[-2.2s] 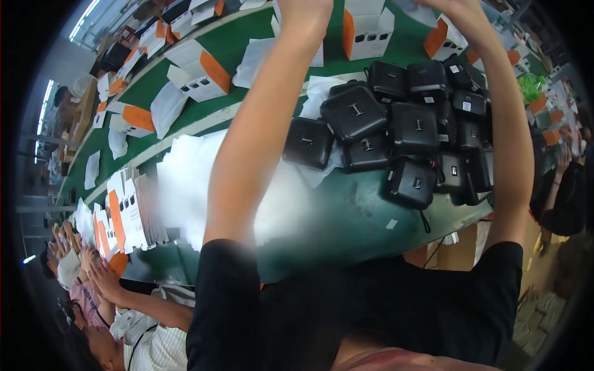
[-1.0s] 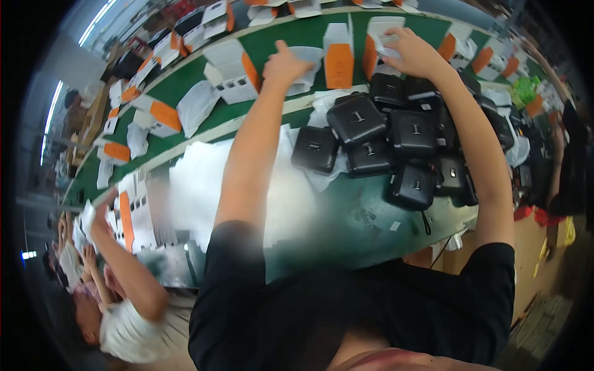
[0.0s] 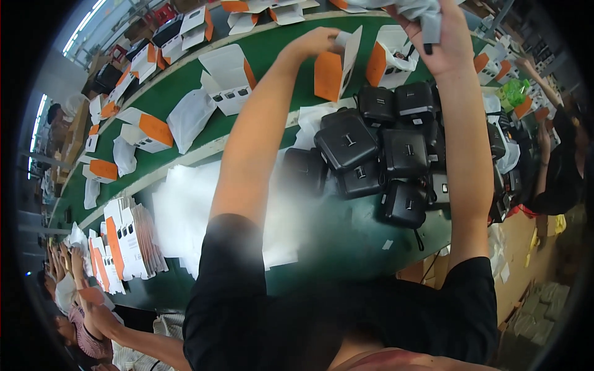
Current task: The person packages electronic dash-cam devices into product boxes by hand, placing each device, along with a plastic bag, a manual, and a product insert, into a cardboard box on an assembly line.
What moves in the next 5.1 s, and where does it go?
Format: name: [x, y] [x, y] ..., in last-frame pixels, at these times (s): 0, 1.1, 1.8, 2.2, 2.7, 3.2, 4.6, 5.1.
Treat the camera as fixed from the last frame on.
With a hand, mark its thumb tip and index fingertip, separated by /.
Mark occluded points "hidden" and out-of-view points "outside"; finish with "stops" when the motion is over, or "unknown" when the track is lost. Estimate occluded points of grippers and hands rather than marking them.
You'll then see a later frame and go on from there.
device wrapped in white bag: [420, 15] [337, 44] [378, 54] [378, 54] [378, 54] hidden hidden hidden
device wrapped in white bag: [190, 118] [190, 118] [219, 95] [253, 54] [297, 43] [414, 55] stops
white and orange product box: [227, 82] [227, 82] [227, 82] [227, 82] [306, 76] [351, 85] stops
left hand: [341, 49]/[346, 41] [231, 97]/[209, 75] [223, 80]/[217, 106] [152, 22]/[176, 18] [273, 49]/[283, 48] [250, 36]/[260, 24] [237, 160]/[242, 105] [200, 143]/[212, 95]
right hand: outside [344, 45]/[335, 30] [274, 73]/[255, 53] [260, 38]/outside [304, 46]/[291, 22] outside [414, 119]/[381, 147] [397, 140]/[360, 157]

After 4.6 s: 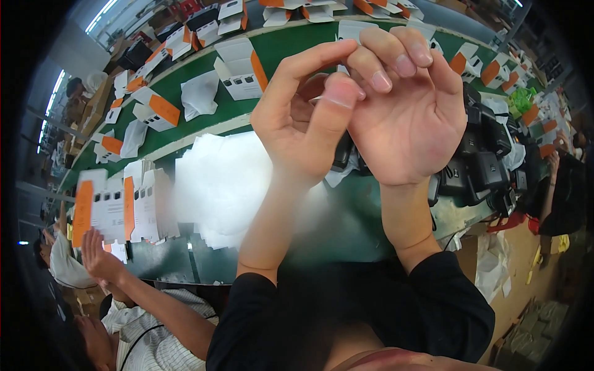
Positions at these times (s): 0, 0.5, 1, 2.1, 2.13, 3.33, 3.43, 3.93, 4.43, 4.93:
device wrapped in white bag: [200, 95] [200, 95] [228, 85] [309, 64] [325, 53] [298, 41] [304, 42] [315, 45] [312, 48] [311, 50]
white and orange product box: [241, 72] [241, 72] [241, 72] [241, 72] [241, 72] [311, 72] [316, 74] [322, 73] [329, 72] [310, 82]
left hand: [339, 79]/[345, 47] [301, 70]/[313, 42] [231, 77]/[210, 90] [254, 3]/[265, 2] [249, 10]/[256, 10] [283, 53]/[295, 58] [285, 50]/[297, 56] [296, 51]/[303, 58] [302, 54]/[307, 55] [280, 58]/[290, 54]
right hand: [445, 59]/[433, 68] [441, 62]/[426, 68] [469, 53]/[461, 62] [315, 85]/[320, 46] [326, 69]/[332, 36] [309, 54]/[309, 36] [315, 52]/[317, 36] [323, 54]/[329, 39] [325, 55]/[311, 30] [323, 52]/[321, 29]

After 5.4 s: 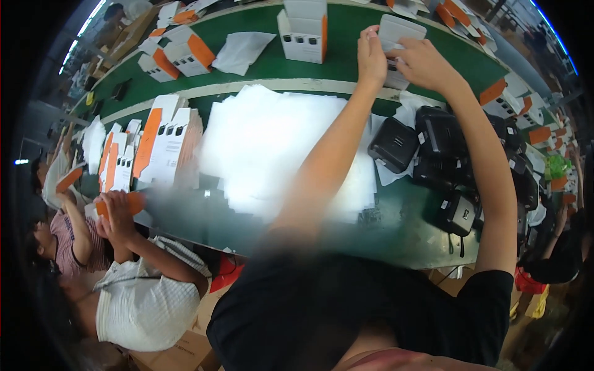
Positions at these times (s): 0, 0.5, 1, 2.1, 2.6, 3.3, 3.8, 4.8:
device wrapped in white bag: [394, 56] [451, 54] stops
white and orange product box: [396, 61] [443, 70] stops
device wrapped in white bag: [243, 51] [243, 51] [267, 41] [349, 4] [362, 36] [421, 47] [475, 67] [475, 67]
white and orange product box: [303, 35] [303, 35] [303, 35] [355, 48] [361, 49] [479, 80] stops
white and orange product box: [189, 52] [189, 52] [189, 52] [189, 52] [189, 52] [290, 45] [398, 52] [398, 52]
left hand: [373, 31]/[380, 28] [246, 44]/[225, 56] [259, 16]/[255, 21] [331, 19]/[329, 13] [336, 17]/[332, 12] [266, 26]/[253, 32] [320, 139]/[309, 116] [309, 137]/[304, 123]
right hand: [407, 63]/[392, 52] [420, 46]/[413, 36] [377, 51]/[368, 25] [358, 3]/outside [368, 50]/[374, 36] [408, 57]/[403, 49] [418, 51]/[405, 45] [383, 80]/[377, 63]

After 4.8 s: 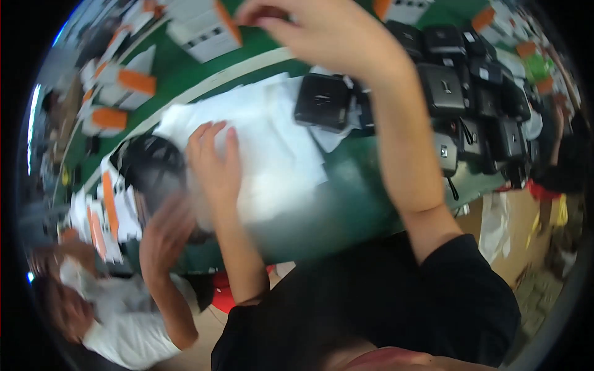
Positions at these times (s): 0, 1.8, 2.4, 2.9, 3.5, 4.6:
black boxy device with strap: [322, 101] [267, 54] [261, 64] outside [296, 1] outside
white protective bag: hidden [246, 69] [245, 54] outside [298, 1] outside
white and orange product box: [204, 28] [204, 28] [204, 28] [260, 15] [296, 12] outside
white and orange product box: [125, 86] [125, 86] [125, 86] [125, 86] [125, 86] [122, 110]
left hand: [231, 136]/[221, 124] [212, 41]/[214, 47] [209, 51]/[219, 46] outside outside/[262, 3] [129, 90]/[128, 79]
right hand: [259, 42]/[247, 28] [254, 53]/[264, 44] [252, 54]/[252, 55] [300, 28]/outside [304, 6]/outside [188, 34]/[180, 24]

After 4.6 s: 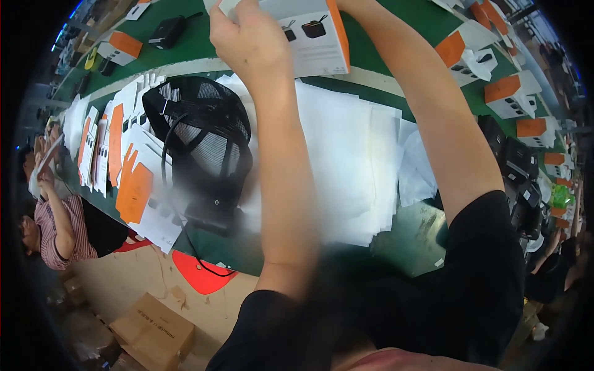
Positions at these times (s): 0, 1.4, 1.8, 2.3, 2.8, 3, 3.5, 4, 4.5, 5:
white and orange product box: [306, 39] [375, 51] [369, 43] [545, 108] stops
black boxy device with strap: [489, 167] [489, 167] [489, 167] [489, 167] [489, 167] [489, 167] [489, 167] [482, 166] [483, 177] [424, 140]
white protective bag: hidden hidden hidden hidden hidden hidden [329, 105] [329, 104] [370, 115] [405, 136]
left hand: [240, 9]/outside outside outside [333, 161]/[334, 139] [354, 146]/[353, 131] [358, 140]/[353, 124] [316, 112]/[311, 109] [335, 123]/[328, 121] [361, 130]/[353, 123] [391, 169]/[388, 163]
right hand: outside outside [477, 61]/[464, 57] unknown

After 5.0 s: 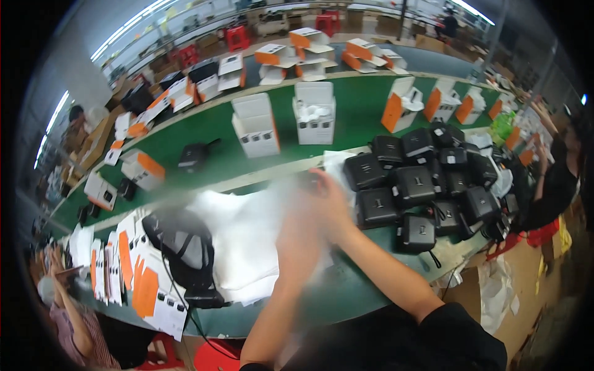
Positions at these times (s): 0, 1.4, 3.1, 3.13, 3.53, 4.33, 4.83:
black boxy device with strap: [311, 188] [329, 105] [341, 104] stops
white protective bag: [295, 193] [329, 99] [341, 104] stops
black boxy device with strap: [193, 156] [193, 156] [326, 144] [323, 146] [290, 176] [302, 163] [295, 188]
white protective bag: hidden hidden [255, 193] [256, 190] [260, 187] [250, 179] [256, 176]
left hand: [311, 220]/[308, 218] [255, 116]/[252, 118] [261, 208]/[255, 207] [260, 205]/[255, 205] [274, 186]/[272, 186] [268, 197]/[266, 196] [261, 193]/[259, 192]
right hand: [296, 193]/[308, 176] [326, 121]/[332, 89] [333, 126]/[313, 136] [328, 130]/[310, 141] [285, 175]/[287, 171] [301, 154]/[298, 154] [291, 182]/[287, 181]

